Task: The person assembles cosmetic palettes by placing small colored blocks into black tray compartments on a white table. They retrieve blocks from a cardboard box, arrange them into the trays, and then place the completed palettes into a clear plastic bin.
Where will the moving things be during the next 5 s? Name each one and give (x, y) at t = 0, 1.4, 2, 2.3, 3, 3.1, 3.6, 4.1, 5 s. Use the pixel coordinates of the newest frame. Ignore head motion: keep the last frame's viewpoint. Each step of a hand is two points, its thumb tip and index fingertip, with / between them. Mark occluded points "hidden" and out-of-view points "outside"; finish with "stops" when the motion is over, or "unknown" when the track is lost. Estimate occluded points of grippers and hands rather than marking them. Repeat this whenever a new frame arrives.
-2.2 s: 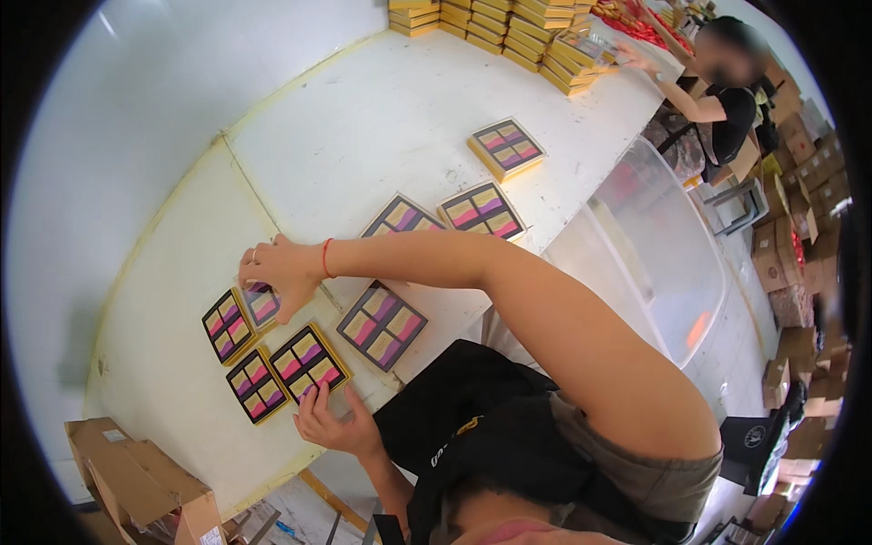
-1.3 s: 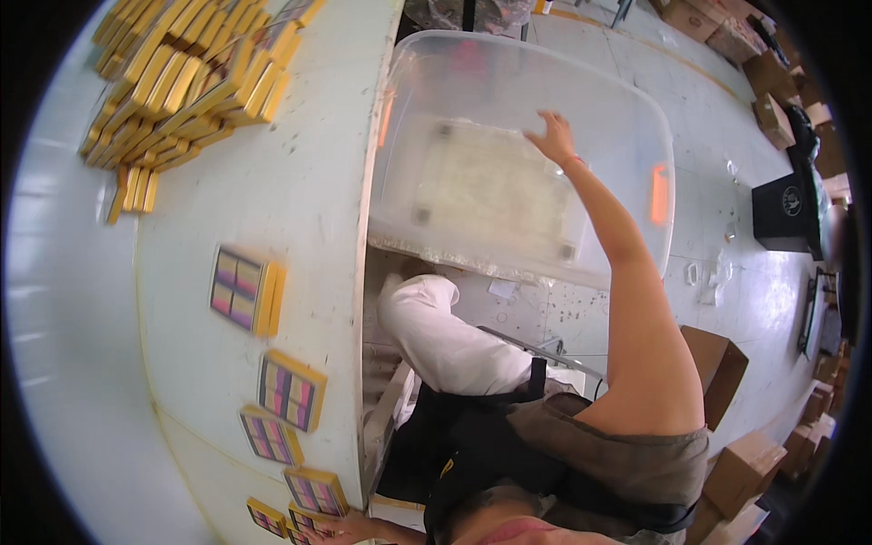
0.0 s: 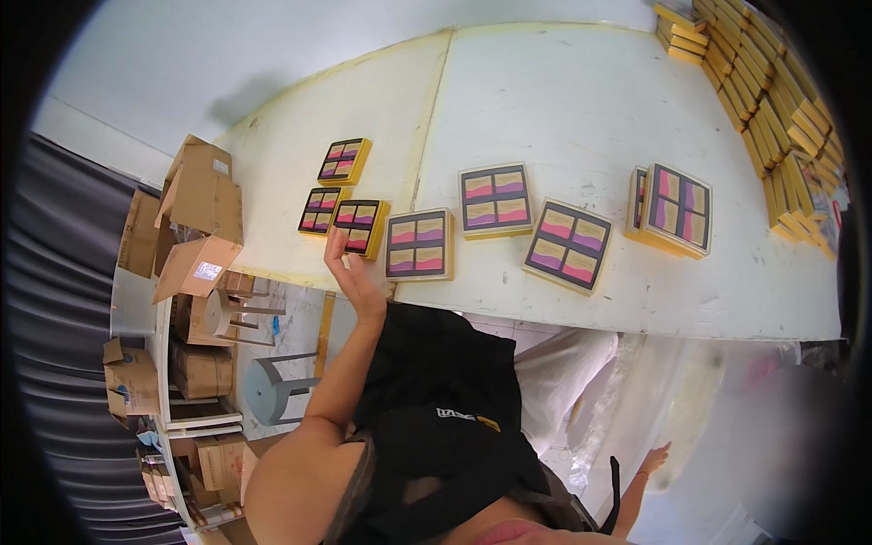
clear square plastic lid: hidden hidden hidden hidden (720, 446) (696, 479) (449, 345) (337, 240) (336, 212)
left hand: (350, 254)/(339, 231) (354, 254)/(344, 239) (407, 327)/(416, 320) (473, 335)/(482, 331) (534, 355)/(539, 349) (541, 373)/(554, 349) (461, 369)/(453, 309) (368, 281)/(316, 220) (332, 241)/(334, 188)
right hand: (652, 441)/(674, 443) (372, 207)/(371, 200) (772, 405)/(776, 395) (659, 441)/(677, 448) (704, 453)/(731, 433) (668, 492)/(719, 460) (440, 388)/(444, 343) (533, 376)/(540, 369) (559, 352)/(562, 351)

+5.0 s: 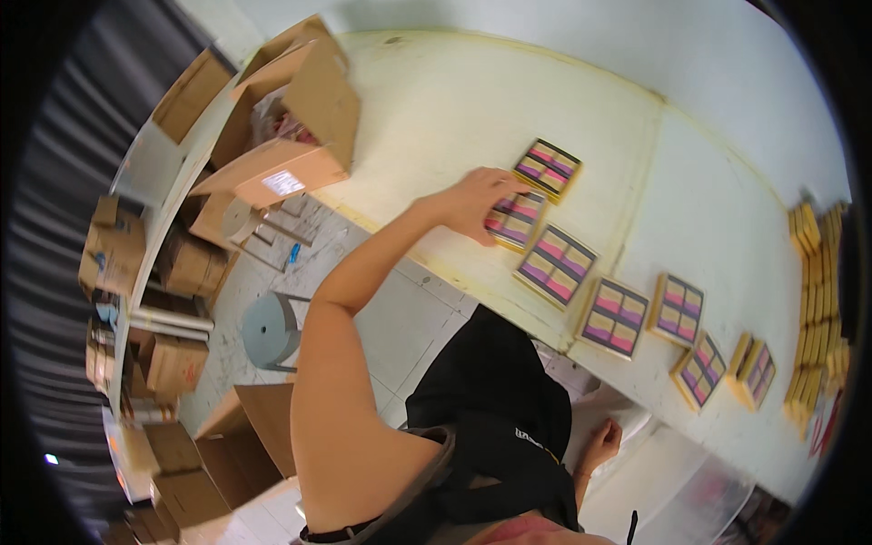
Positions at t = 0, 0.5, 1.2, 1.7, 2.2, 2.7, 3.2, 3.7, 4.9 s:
gold palette box with colored blocks: (515, 218) (491, 231) (474, 235) (460, 241) (445, 219) (447, 215) (450, 220) (445, 208) (697, 206)
clear square plastic lid: (515, 215) (492, 229) (472, 228) (455, 230) (441, 207) (443, 203) (446, 209) (440, 196) hidden
clear plastic bin with orange handles: (674, 497) (674, 497) (674, 497) (674, 497) (674, 497) outside outside outside outside
left hand: (492, 241)/(526, 189) (496, 258)/(505, 201) (476, 250)/(492, 211) (487, 219)/(480, 207) (480, 192)/(471, 181) (485, 191)/(475, 176) (484, 189)/(480, 180) (468, 172)/(463, 154) (682, 221)/(686, 143)
right hand: (610, 422)/(609, 421) (613, 420)/(612, 421) (594, 419)/(595, 419) (599, 420)/(600, 417) (656, 490)/(644, 479) outside/(619, 541) outside outside outside

